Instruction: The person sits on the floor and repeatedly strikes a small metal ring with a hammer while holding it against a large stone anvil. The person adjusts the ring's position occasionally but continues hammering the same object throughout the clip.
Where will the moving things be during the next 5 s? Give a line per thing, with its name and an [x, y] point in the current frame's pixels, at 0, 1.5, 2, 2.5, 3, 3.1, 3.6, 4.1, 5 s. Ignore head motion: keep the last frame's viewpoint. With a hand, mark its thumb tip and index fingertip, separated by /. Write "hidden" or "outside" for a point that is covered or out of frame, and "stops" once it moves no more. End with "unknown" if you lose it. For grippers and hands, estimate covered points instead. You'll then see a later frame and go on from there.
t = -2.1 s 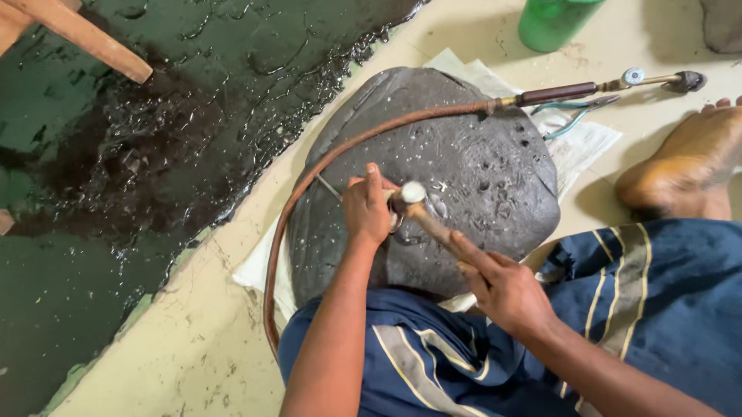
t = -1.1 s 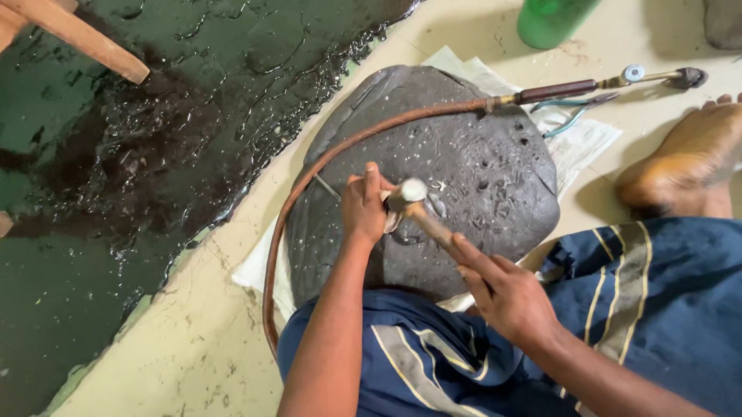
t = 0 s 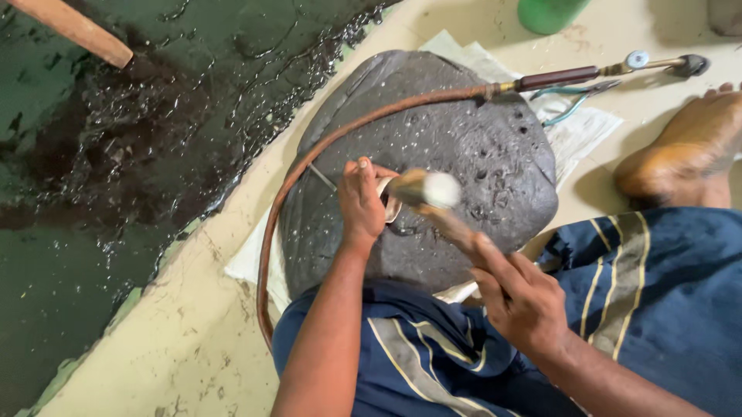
wooden-handled hammer: [445, 220] [421, 222] [455, 200] [446, 228] [445, 199] [464, 212] [423, 215] [478, 259] [475, 278]
wide silver metal ring: [390, 199] [388, 201] [390, 197] [390, 201] [389, 201] [388, 198] [387, 199] [417, 239] [471, 317]
left hand: [366, 162]/[393, 179] [368, 174]/[390, 178] [374, 170]/[389, 179] [374, 180]/[385, 180] [363, 165]/[393, 183] [361, 170]/[387, 180] [366, 177]/[388, 178] [362, 179]/[426, 205] [457, 316]/[488, 270]
right hand: [471, 265]/[475, 229] [460, 261]/[457, 220] [478, 254]/[481, 216] [460, 264]/[464, 224] [470, 252]/[476, 215] [464, 258]/[463, 218] [460, 260]/[456, 219] [482, 312]/[494, 253] [478, 340]/[503, 268]

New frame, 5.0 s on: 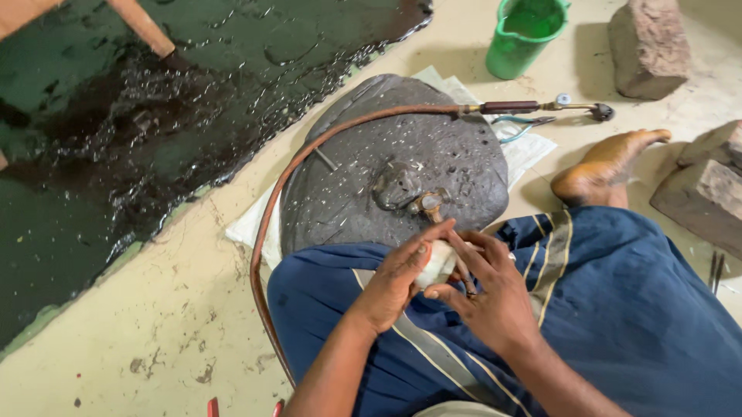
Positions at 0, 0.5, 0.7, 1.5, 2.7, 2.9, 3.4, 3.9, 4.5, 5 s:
wooden-handled hammer: [439, 225] [438, 226] [440, 223] [406, 194] [399, 193] [402, 193] [407, 184] [404, 193] [426, 180] [403, 193]
wide silver metal ring: [435, 264] [383, 182] [391, 184] [390, 180] [386, 176] [386, 176] [387, 179] [392, 183] [385, 180] [385, 183]
left hand: [425, 245]/[450, 225] [372, 153]/[389, 166] [381, 151]/[394, 157] [362, 137]/[396, 165] [372, 141]/[392, 160] [367, 144]/[392, 165] [370, 143]/[390, 165] [369, 137]/[397, 163] [367, 144]/[387, 165] [363, 132]/[393, 164]
right hand: [439, 290]/[462, 235] [458, 268]/[460, 231] [460, 257]/[451, 242] [438, 229]/[423, 197] [434, 227]/[422, 197] [439, 229]/[431, 200] [448, 220]/[441, 195] [440, 230]/[429, 200] [453, 219]/[451, 189] [440, 229]/[432, 199]

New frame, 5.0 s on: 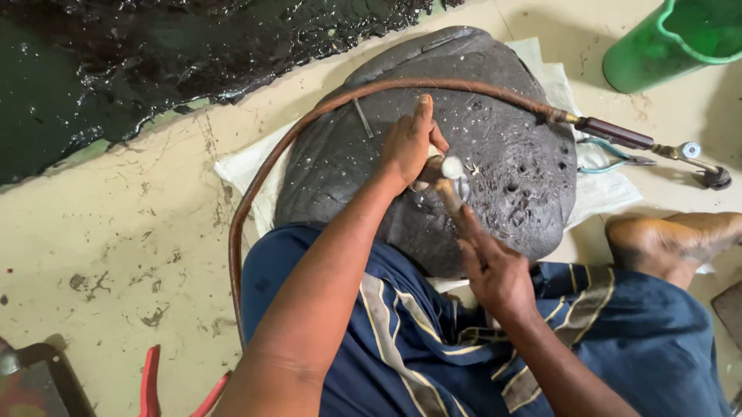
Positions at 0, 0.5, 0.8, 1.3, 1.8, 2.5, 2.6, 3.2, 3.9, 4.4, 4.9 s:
wooden-handled hammer: [451, 198] [471, 210] [444, 192] [544, 226] [450, 194] [451, 194] [505, 201] [511, 199] [444, 205] [448, 200] [440, 206]
left hand: [425, 97]/[442, 146] [426, 109]/[440, 126] [414, 108]/[438, 125] [418, 118]/[427, 132] [409, 122]/[430, 126] [397, 116]/[419, 131] [399, 119]/[419, 132] [411, 114]/[427, 134] [419, 122]/[435, 121] [409, 117]/[426, 122] [418, 119]/[436, 121]
right hand: [473, 248]/[478, 211] [487, 251]/[498, 219] [468, 255]/[468, 217] [475, 253]/[480, 217] [472, 251]/[473, 214] [477, 253]/[484, 217] [498, 249]/[514, 218] [507, 251]/[527, 220] [467, 261]/[470, 220] [472, 258]/[482, 220] [465, 262]/[467, 221]

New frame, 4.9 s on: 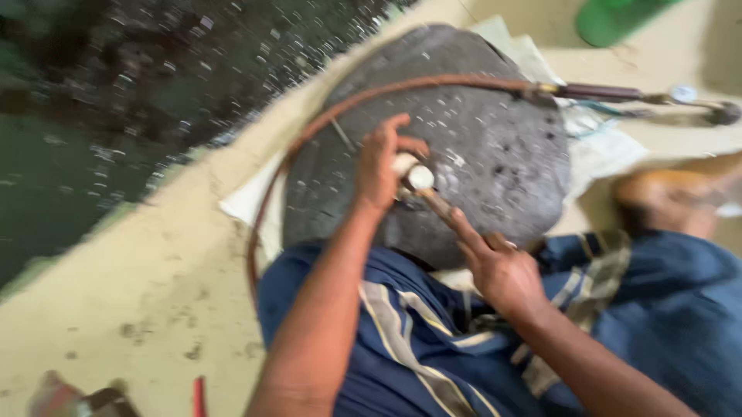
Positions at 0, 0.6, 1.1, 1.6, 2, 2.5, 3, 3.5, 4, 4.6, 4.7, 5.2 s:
wooden-handled hammer: [434, 202] [435, 192] [435, 201] [433, 195] [433, 203] [464, 186] [495, 200] [427, 207] [430, 204] [429, 201] [430, 195] [427, 193]
left hand: [389, 126]/[412, 122] [382, 121]/[401, 115] [387, 122]/[411, 125] [382, 129]/[402, 126] [381, 134]/[397, 125] [386, 128]/[408, 129] [374, 134]/[400, 130] [386, 128]/[403, 126] [386, 127]/[407, 128] [382, 125]/[404, 118] [392, 124]/[410, 128] [374, 136]/[396, 131]
right hand: [469, 251]/[462, 211] [472, 243]/[473, 206] [462, 249]/[462, 207] [468, 248]/[471, 210] [466, 251]/[463, 213] [487, 248]/[499, 205] [493, 246]/[507, 214] [452, 258]/[451, 212] [468, 242]/[469, 201] [454, 244]/[453, 202] [456, 246]/[456, 206] [458, 253]/[457, 214]

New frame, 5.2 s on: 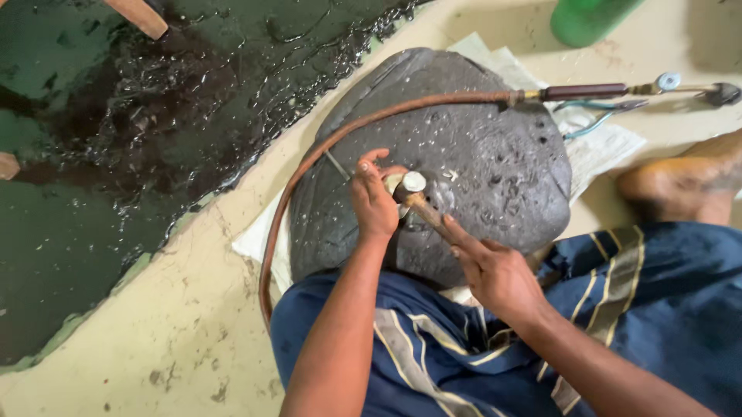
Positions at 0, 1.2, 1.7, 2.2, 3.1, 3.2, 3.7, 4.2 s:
wooden-handled hammer: [425, 211] [449, 217] [439, 212] [435, 221] [459, 210] [427, 214] [425, 214] [548, 195]
left hand: [365, 162]/[388, 154] [358, 154]/[388, 147] [379, 149]/[399, 153] [364, 162]/[388, 149] [372, 167]/[391, 149] [372, 167]/[390, 146] [363, 164]/[380, 140] [370, 157]/[384, 140]
right hand: [465, 266]/[459, 228] [474, 260]/[478, 226] [469, 261]/[467, 222] [470, 266]/[469, 228] [479, 254]/[481, 221] [466, 263]/[462, 227] [459, 270]/[454, 230] [498, 255]/[505, 219]

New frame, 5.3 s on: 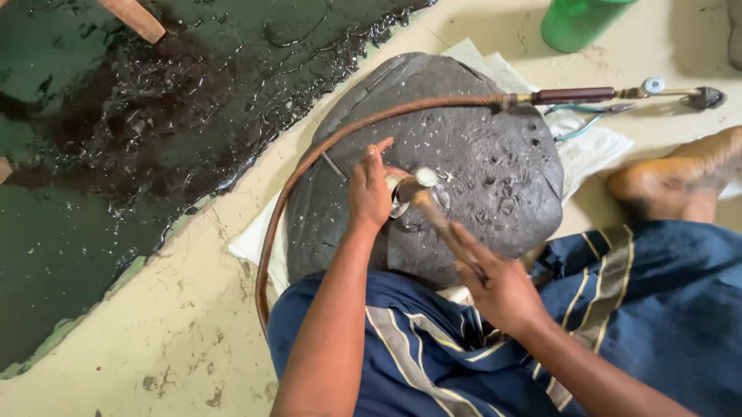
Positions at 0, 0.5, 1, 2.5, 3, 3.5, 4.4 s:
wooden-handled hammer: [432, 212] [440, 222] [427, 218] [462, 207] [431, 220] [494, 199] [429, 219]
left hand: [373, 148]/[393, 141] [369, 154]/[389, 139] [368, 153]/[379, 134] [366, 155]/[375, 131] [367, 165]/[371, 133] [366, 162]/[382, 149] [369, 161]/[382, 140]
right hand: [464, 266]/[465, 221] [474, 267]/[473, 228] [460, 268]/[452, 227] [481, 255]/[485, 218] [462, 268]/[459, 224] [480, 257]/[487, 221] [452, 272]/[449, 226]

